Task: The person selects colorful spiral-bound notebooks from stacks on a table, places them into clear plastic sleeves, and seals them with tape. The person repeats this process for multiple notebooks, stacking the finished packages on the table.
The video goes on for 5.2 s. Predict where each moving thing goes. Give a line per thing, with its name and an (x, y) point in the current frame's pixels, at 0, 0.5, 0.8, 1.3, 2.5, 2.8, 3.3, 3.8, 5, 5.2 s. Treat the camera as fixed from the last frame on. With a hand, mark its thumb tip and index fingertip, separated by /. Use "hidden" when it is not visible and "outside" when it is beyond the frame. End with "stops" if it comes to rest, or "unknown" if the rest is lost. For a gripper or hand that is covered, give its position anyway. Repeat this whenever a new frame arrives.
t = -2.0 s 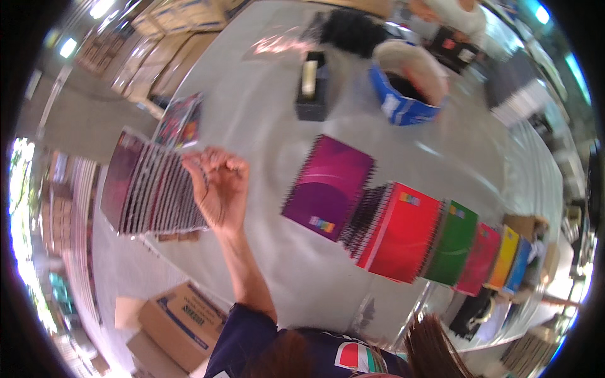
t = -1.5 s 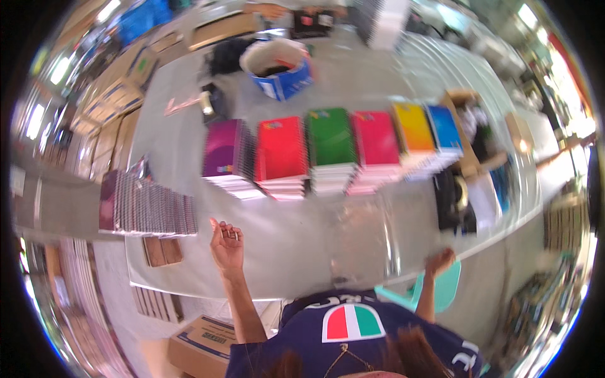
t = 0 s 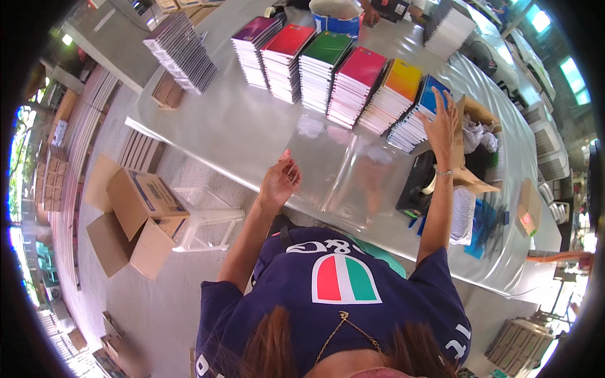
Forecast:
blue spiral notebook: (434, 95) (439, 96) (354, 86) (314, 102) hidden hidden hidden hidden hidden hidden
yellow spiral notebook: (404, 79) (404, 79) (404, 79) (407, 80) (298, 108) (298, 113) (298, 125) (283, 120) (280, 104) (273, 94)
pink spiral notebook: (363, 67) (363, 67) (363, 67) (363, 67) (366, 67) (348, 54) (277, 119) (264, 114) (262, 99) (254, 91)
green spiral notebook pair: (327, 48) (327, 48) (327, 48) (327, 48) (327, 48) (327, 48) (327, 48) (330, 46) (330, 20) (276, 21)
left hand: (286, 155)/(288, 153) (356, 129)/(365, 128) (325, 78)/(355, 90) (307, 91)/(321, 97) (297, 107)/(301, 103) (266, 94)/(299, 106) (275, 112)/(289, 112) (261, 108)/(275, 110) (254, 87)/(272, 93) (238, 73)/(265, 82)
right hand: (420, 113)/(436, 88) (442, 113)/(447, 104) (372, 124)/(368, 110) (396, 98)/(401, 77) (367, 83)/(366, 69) (374, 59)/(367, 48) (319, 61)/(327, 45) (325, 61)/(322, 47) (346, 30)/(347, 19) (308, 32)/(298, 10)

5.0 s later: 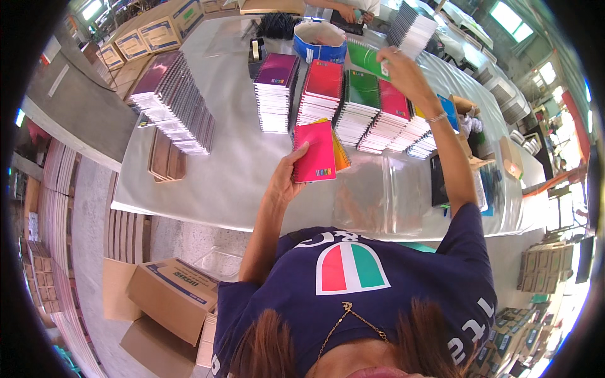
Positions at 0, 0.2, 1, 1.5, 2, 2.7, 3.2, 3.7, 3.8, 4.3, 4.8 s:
green spiral notebook pair: (370, 60) (352, 70) (299, 148) (345, 186) (348, 181) (375, 201) (364, 186) (334, 165) (331, 166) (329, 182) (391, 212)
red spiral notebook pair: (324, 78) (324, 78) (324, 80) (320, 164) (324, 160) (337, 150) (315, 142) (268, 141) (264, 144) (265, 154) hidden
pink spiral notebook: (393, 99) (393, 99) (393, 99) (393, 99) (393, 100) (358, 173) (342, 160) (316, 177) (313, 179) (313, 190) (381, 206)
yellow spiral notebook: (419, 109) (419, 109) (419, 109) (419, 109) (419, 109) (420, 103) (414, 98) (295, 145) (291, 146) (290, 160) (364, 160)
purple spiral notebook: (277, 69) (277, 69) (277, 69) (277, 69) (277, 69) (277, 69) (277, 69) (277, 69) (277, 69) (333, 69) (360, 195)
left hand: (302, 140)/(315, 142) (287, 128)/(315, 132) (289, 139)/(300, 137) (308, 159)/(316, 157) (319, 157)/(325, 154) (346, 162)/(355, 163) (327, 144)/(340, 149) (285, 148)/(298, 143) (285, 154)/(294, 147) (269, 159)/(293, 154) (358, 182)/(367, 185)
right hand: (381, 68)/(380, 57) (377, 81)/(373, 59) (328, 73)/(323, 63) (358, 136)/(345, 138) (399, 119)/(395, 106) (414, 119)/(412, 102) (432, 110)/(430, 102) (303, 121)/(297, 114) (281, 88)/(278, 78) (354, 73)/(348, 55) (391, 201)/(390, 180)

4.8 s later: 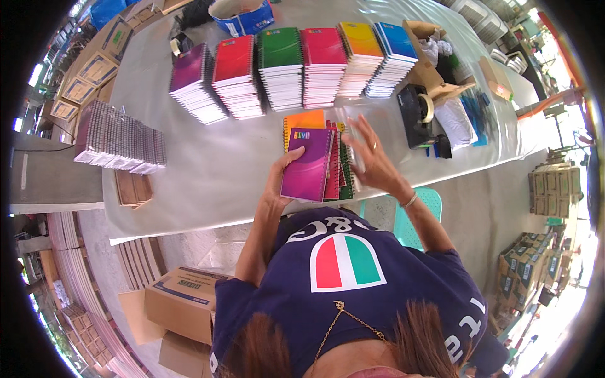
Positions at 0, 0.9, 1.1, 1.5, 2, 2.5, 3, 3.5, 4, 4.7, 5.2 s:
blue spiral notebook: hidden (360, 159) (356, 161) (355, 162) (348, 164) (350, 164) (345, 150) stops
purple spiral notebook: (306, 164) (345, 135) (355, 133) (347, 137) hidden hidden hidden hidden hidden hidden hidden
left hand: (300, 151)/(316, 149) (358, 166)/(337, 134) (355, 166)/(332, 134) (349, 170)/(331, 138) (349, 170)/(329, 144) (350, 170)/(330, 143) (341, 152)/(328, 142) (338, 152)/(324, 147) (336, 148)/(324, 143) (308, 163)/(296, 151) (297, 172)/(293, 171)
right hand: (350, 158)/(337, 138) (357, 165)/(358, 129) (357, 165)/(357, 129) (353, 167)/(354, 134) (346, 170)/(348, 139) (348, 171)/(350, 139) (349, 156)/(350, 143) (347, 154)/(346, 150) (349, 149)/(349, 144) (373, 161)/(379, 146) (389, 162)/(391, 161)

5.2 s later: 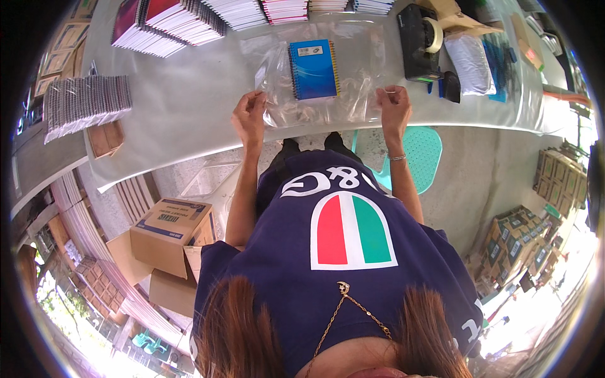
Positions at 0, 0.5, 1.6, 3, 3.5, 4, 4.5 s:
left hand: (262, 96)/(259, 95) (270, 95)/(266, 94) (281, 64)/(282, 59) (283, 72)/(284, 63) (269, 68)/(273, 66) (275, 57)/(270, 61) (289, 60)/(283, 61)
right hand: (379, 90)/(382, 90) (377, 92)/(380, 92) (349, 64)/(347, 64) (339, 69)/(344, 72) (354, 64)/(357, 68) (351, 62)/(353, 67) (335, 63)/(337, 70)

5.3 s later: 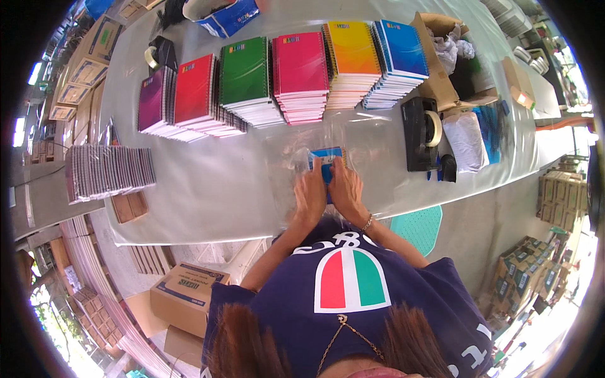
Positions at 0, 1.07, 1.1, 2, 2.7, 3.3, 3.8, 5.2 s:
left hand: (319, 171)/(317, 164) (316, 184)/(314, 165) (316, 183)/(314, 164) (330, 192)/(328, 155) (332, 188)/(329, 151) (331, 187)/(322, 147) (319, 176)/(315, 157) (322, 176)/(316, 156)
right hand: (333, 171)/(336, 165) (336, 171)/(337, 163) (336, 171)/(337, 163) (335, 164)/(336, 158) (337, 162)/(338, 162) (332, 181)/(324, 155) (326, 179)/(320, 149) (398, 169)/(400, 169)

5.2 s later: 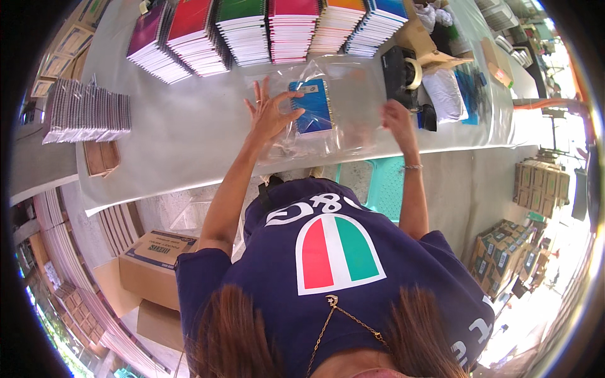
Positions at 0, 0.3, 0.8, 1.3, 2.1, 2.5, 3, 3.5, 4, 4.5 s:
blue spiral notebook: (311, 106) (313, 106) (312, 109) (307, 107) (312, 121) (297, 125) (298, 126) (313, 120) (319, 120) (319, 119)
clear plastic wrapping sheet: (309, 109) (309, 109) (308, 112) (304, 109) (310, 113) (294, 116) (293, 116) (310, 110) (314, 110) (315, 107)
piece of clear tape: (385, 106) (307, 96) hidden hidden hidden hidden hidden hidden hidden hidden
left hand: (304, 114)/(298, 96) (306, 114)/(300, 94) (301, 116)/(290, 96) (295, 114)/(281, 96) (304, 117)/(283, 88) (294, 130)/(274, 98) (293, 130)/(271, 98) (292, 128)/(291, 125) (300, 134)/(298, 114) (310, 127)/(306, 116)
right hand: (380, 111)/(381, 113) (306, 101)/(311, 99) (300, 106)/(309, 106) (295, 108)/(312, 94) (316, 114)/(327, 82) (301, 129)/(308, 89) (299, 128)/(307, 89) (318, 121)/(318, 114) (329, 111)/(329, 107) (322, 89)/(320, 72)

